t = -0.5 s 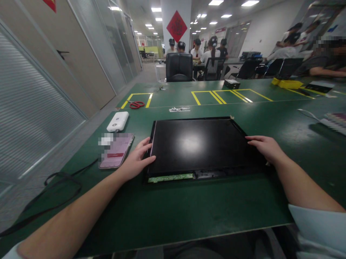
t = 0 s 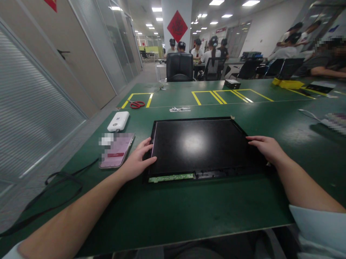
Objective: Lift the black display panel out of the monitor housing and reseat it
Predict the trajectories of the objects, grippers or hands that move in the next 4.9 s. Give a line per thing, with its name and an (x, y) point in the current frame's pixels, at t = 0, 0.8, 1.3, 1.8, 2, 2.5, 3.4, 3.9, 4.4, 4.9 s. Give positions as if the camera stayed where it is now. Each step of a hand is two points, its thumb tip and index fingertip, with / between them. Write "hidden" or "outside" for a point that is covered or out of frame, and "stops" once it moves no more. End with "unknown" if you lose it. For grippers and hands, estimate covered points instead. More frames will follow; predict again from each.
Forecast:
left hand: (157, 157)/(158, 147) (157, 158)/(157, 149) (157, 158)/(157, 145) (159, 163)/(160, 145) (158, 169)/(163, 153) (156, 169)/(160, 153) (154, 173)/(161, 167) stops

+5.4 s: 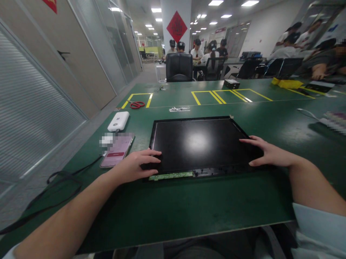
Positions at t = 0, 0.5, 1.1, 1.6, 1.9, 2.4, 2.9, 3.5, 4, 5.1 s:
black display panel: (198, 142) (198, 142) (198, 142) (198, 142) (198, 142) (199, 142) (195, 142) (193, 139) stops
left hand: (156, 171)/(161, 164) (156, 168)/(161, 161) (150, 154)/(152, 146) (151, 154)/(155, 150) (150, 154)/(155, 149) (151, 154)/(156, 149) (146, 152)/(151, 143) (146, 145)/(145, 133) (152, 146)/(146, 136) unknown
right hand: (248, 162)/(239, 141) (245, 154)/(239, 139) (250, 143)/(244, 138) (251, 143)/(243, 139) (251, 143)/(243, 139) (251, 143)/(244, 139) (245, 140)/(240, 139) stops

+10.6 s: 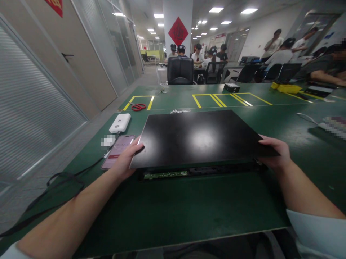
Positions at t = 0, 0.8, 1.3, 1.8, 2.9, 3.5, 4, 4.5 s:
black display panel: (198, 138) (189, 141) (194, 144) (195, 143) (197, 140) stops
left hand: (146, 143)/(150, 133) (142, 142)/(145, 130) (151, 147)/(153, 140) (152, 146)/(154, 144) (151, 145)/(151, 134) (145, 141)/(150, 133) unknown
right hand: (258, 141)/(251, 133) (252, 136)/(248, 132) (250, 137)/(250, 134) (249, 138)/(249, 135) (246, 140)/(245, 136) (247, 141)/(245, 138) stops

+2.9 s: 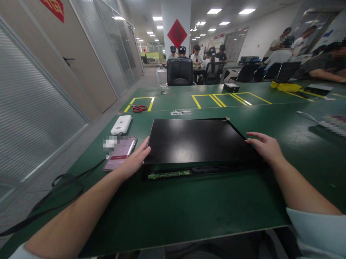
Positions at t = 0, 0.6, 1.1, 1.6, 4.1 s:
left hand: (152, 146)/(152, 135) (146, 142)/(151, 134) unknown

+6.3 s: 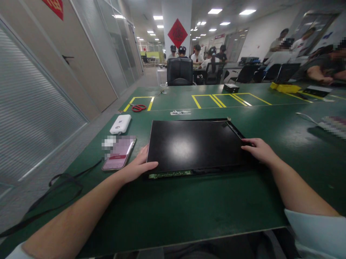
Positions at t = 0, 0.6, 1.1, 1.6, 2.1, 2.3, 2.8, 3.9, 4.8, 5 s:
left hand: (157, 162)/(162, 146) (159, 158)/(164, 144) (159, 154)/(165, 151) (160, 157)/(159, 146) (159, 158)/(158, 147) (160, 158)/(158, 149) (159, 154)/(159, 149) (155, 154)/(150, 158) (153, 158)/(146, 161) (152, 157)/(147, 160)
right hand: (241, 146)/(240, 142) (241, 146)/(239, 142) (240, 146)/(240, 141) (246, 147)/(241, 141) (250, 150)/(242, 142) (249, 149)/(242, 143) (250, 148)/(245, 142) (249, 151)/(244, 147) stops

